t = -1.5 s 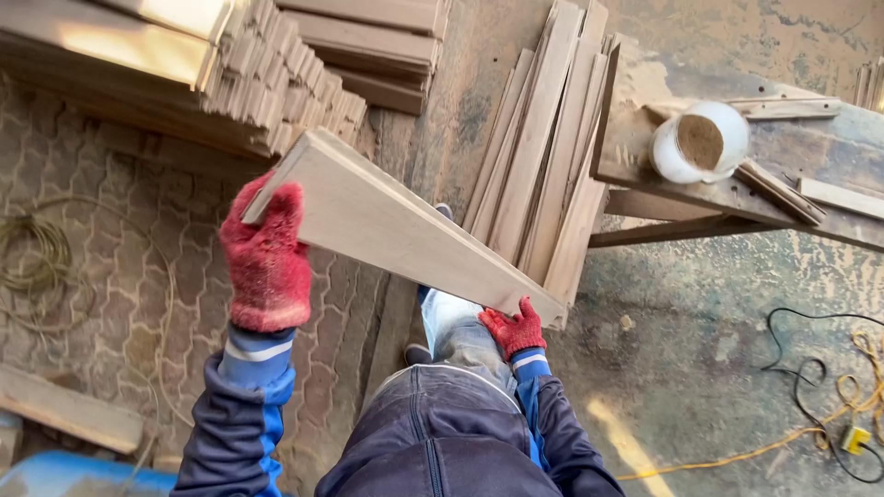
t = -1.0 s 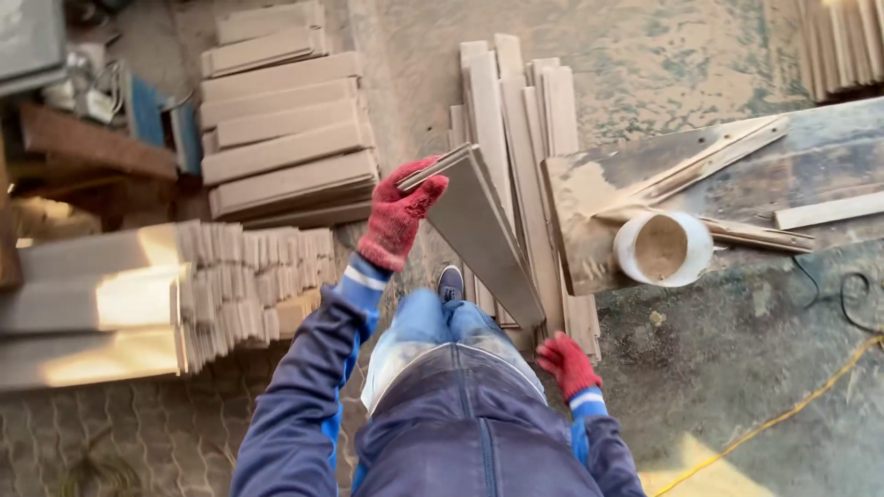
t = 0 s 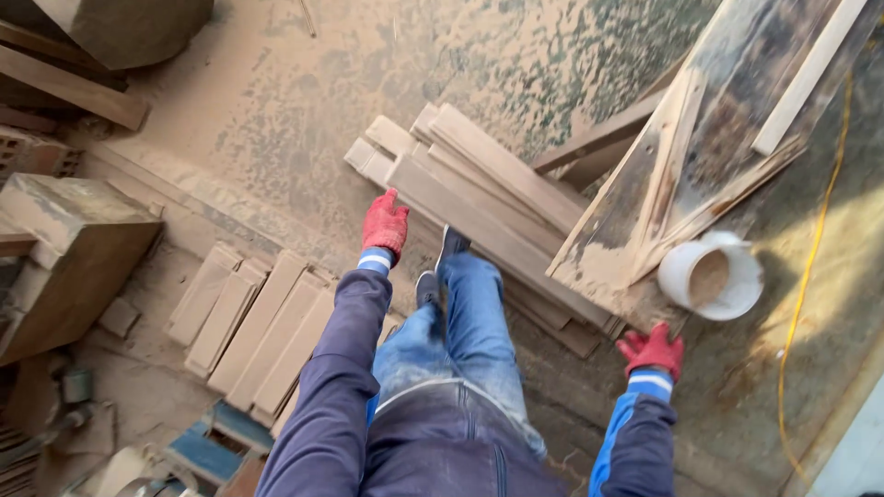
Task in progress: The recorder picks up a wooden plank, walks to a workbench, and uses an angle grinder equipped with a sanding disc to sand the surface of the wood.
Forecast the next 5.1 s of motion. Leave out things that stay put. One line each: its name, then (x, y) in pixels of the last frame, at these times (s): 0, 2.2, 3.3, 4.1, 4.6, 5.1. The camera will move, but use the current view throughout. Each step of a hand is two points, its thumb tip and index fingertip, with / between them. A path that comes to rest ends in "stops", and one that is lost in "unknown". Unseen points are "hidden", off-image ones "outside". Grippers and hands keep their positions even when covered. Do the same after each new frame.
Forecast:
left hand: (405, 207)/(395, 191) (635, 27)/(627, 38) outside outside unknown

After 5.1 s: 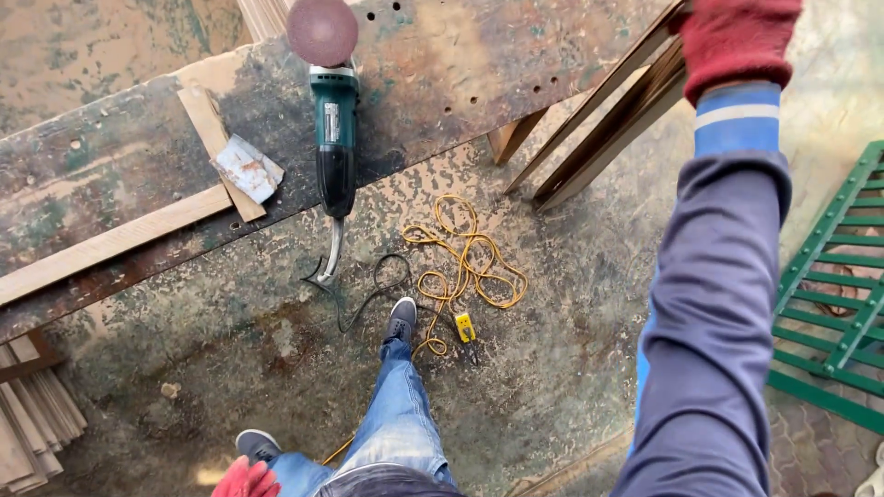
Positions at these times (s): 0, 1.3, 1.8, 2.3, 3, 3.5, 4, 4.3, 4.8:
long wide wooden plank: (624, 117) (382, 483) (212, 407) (147, 304) (60, 335) (83, 304) (57, 315) (82, 306) (120, 311)
teal angle grinder: (333, 117) (333, 117) (333, 117) (333, 117) (333, 117) hidden hidden hidden (293, 102)
left hand: (226, 476)/(245, 453) (328, 486)/(353, 472) (228, 418)/(245, 404) (125, 327)/(159, 321) (102, 334)/(126, 336) outside outside outside (74, 284)/(45, 277)

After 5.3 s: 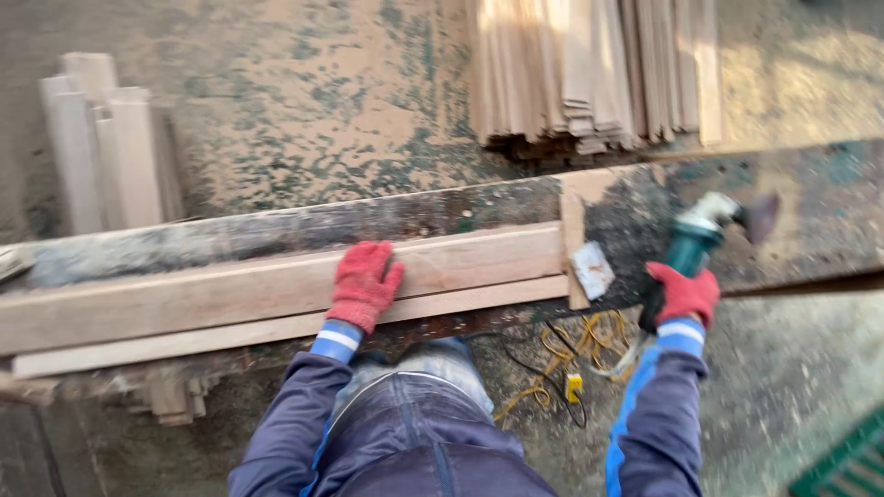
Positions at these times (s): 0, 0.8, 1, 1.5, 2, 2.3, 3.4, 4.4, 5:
teal angle grinder: (691, 248) (352, 293) (335, 312) (351, 323) (285, 288) (279, 285) (136, 291) (314, 289) (304, 288)
left hand: (400, 268)/(385, 243) (261, 377)/(277, 331) (205, 375)/(243, 341) (234, 368)/(273, 351) (200, 388)/(214, 353) (202, 352)/(221, 318) (47, 315)/(77, 310) (238, 337)/(255, 317) (206, 341)/(224, 326)
right hand: (652, 272)/(687, 277) (265, 420)/(285, 362) (217, 459)/(225, 408) (234, 468)/(260, 424) (217, 432)/(236, 395) (165, 411)/(203, 384) (28, 412)/(85, 355) (209, 398)/(255, 368) (185, 401)/(231, 377)

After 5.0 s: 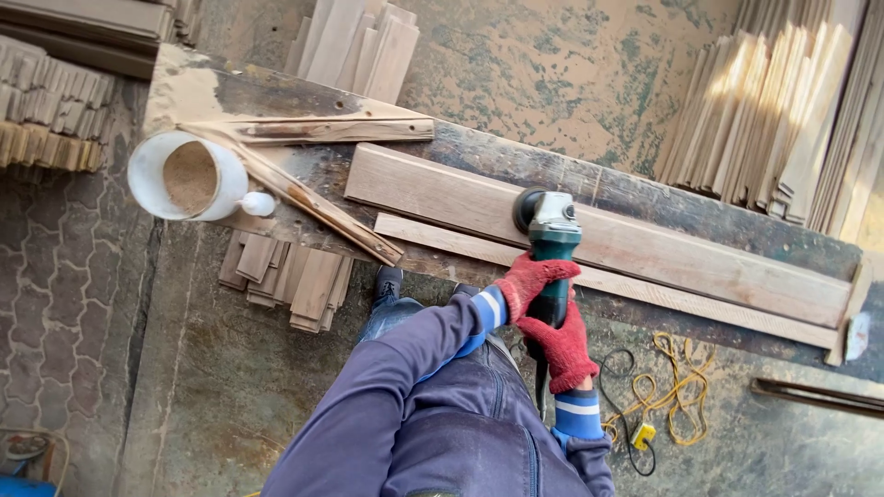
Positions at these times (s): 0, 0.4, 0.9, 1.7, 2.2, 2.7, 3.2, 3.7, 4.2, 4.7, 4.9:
teal angle grinder: (552, 253) (422, 206) (496, 223) (525, 255) (397, 225) (506, 238) (396, 215) (550, 244) (491, 229) (416, 217) (470, 236)
left hand: (574, 270)/(562, 263) (451, 207)/(448, 213) (521, 235)/(513, 232) (547, 270)/(534, 262) (424, 222)/(419, 224) (526, 253)/(515, 245) (432, 210)/(427, 213) (573, 261)/(562, 255) (516, 242)/(506, 236) (441, 213)/(436, 216) (494, 247)/(487, 240)
right hand: (515, 318)/(545, 310) (406, 281)/(443, 238) (472, 297)/(497, 281) (499, 321)/(518, 310) (396, 299)/(420, 276) (477, 305)/(499, 297) (396, 291)/(419, 269) (518, 308)/(538, 300) (473, 300)/(496, 289) (410, 289)/(433, 274) (455, 308)/(478, 294)

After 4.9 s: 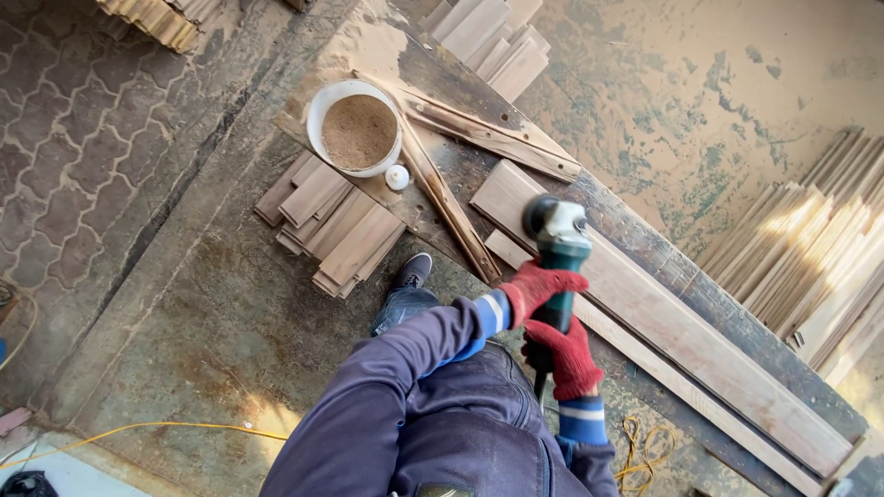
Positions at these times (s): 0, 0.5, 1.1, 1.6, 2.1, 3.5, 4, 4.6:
teal angle grinder: (559, 262) (530, 256) (522, 261) (585, 278) (546, 253) (605, 281) (604, 289) (607, 301)
left hand: (582, 283)/(567, 272) (553, 266)/(540, 260) (547, 269)/(529, 261) (601, 298)/(584, 284) (568, 269)/(554, 262) (624, 306)/(605, 288) (622, 315)/(606, 295) (624, 327)/(608, 308)
right hand: (522, 323)/(539, 318) (505, 323)/(523, 315) (501, 327)/(520, 320) (539, 331)/(556, 330) (511, 313)/(529, 308) (562, 329)/(574, 332) (560, 333)/(570, 336) (559, 343)/(571, 346)

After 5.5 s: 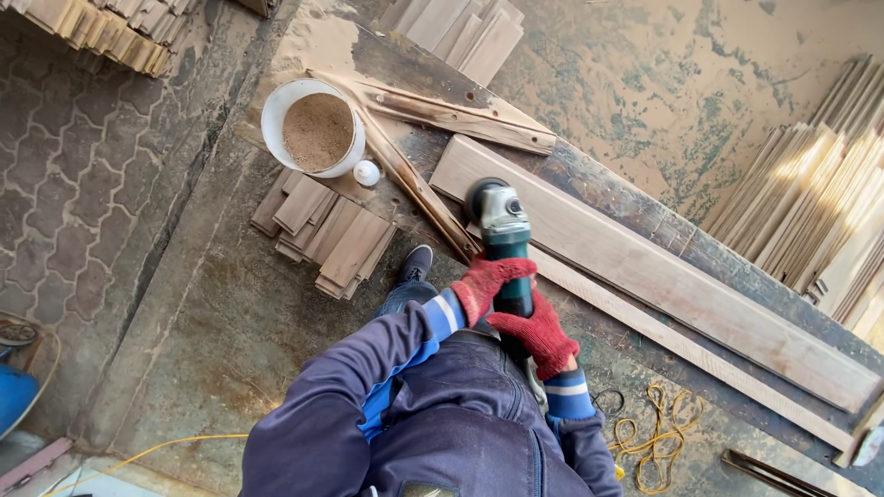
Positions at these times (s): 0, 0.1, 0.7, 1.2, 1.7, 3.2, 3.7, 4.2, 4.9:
teal angle grinder: (507, 251) (498, 249) (630, 300) (567, 275) (477, 220) (605, 291) (694, 329) (623, 289) (620, 299)
left hand: (535, 261)/(528, 261) (527, 257)/(523, 262) (652, 332)/(629, 303) (598, 302)/(576, 280) (508, 231)/(496, 227) (624, 314)/(605, 295) (709, 343)/(683, 323) (651, 303)/(621, 289) (647, 317)/(626, 306)
right hand: (480, 318)/(503, 301) (476, 316)/(499, 297) (578, 334)/(585, 340) (523, 327)/(539, 325) (449, 283)/(474, 275) (575, 348)/(587, 342) (655, 377)/(661, 374) (611, 356)/(619, 340) (602, 364)/(610, 346)

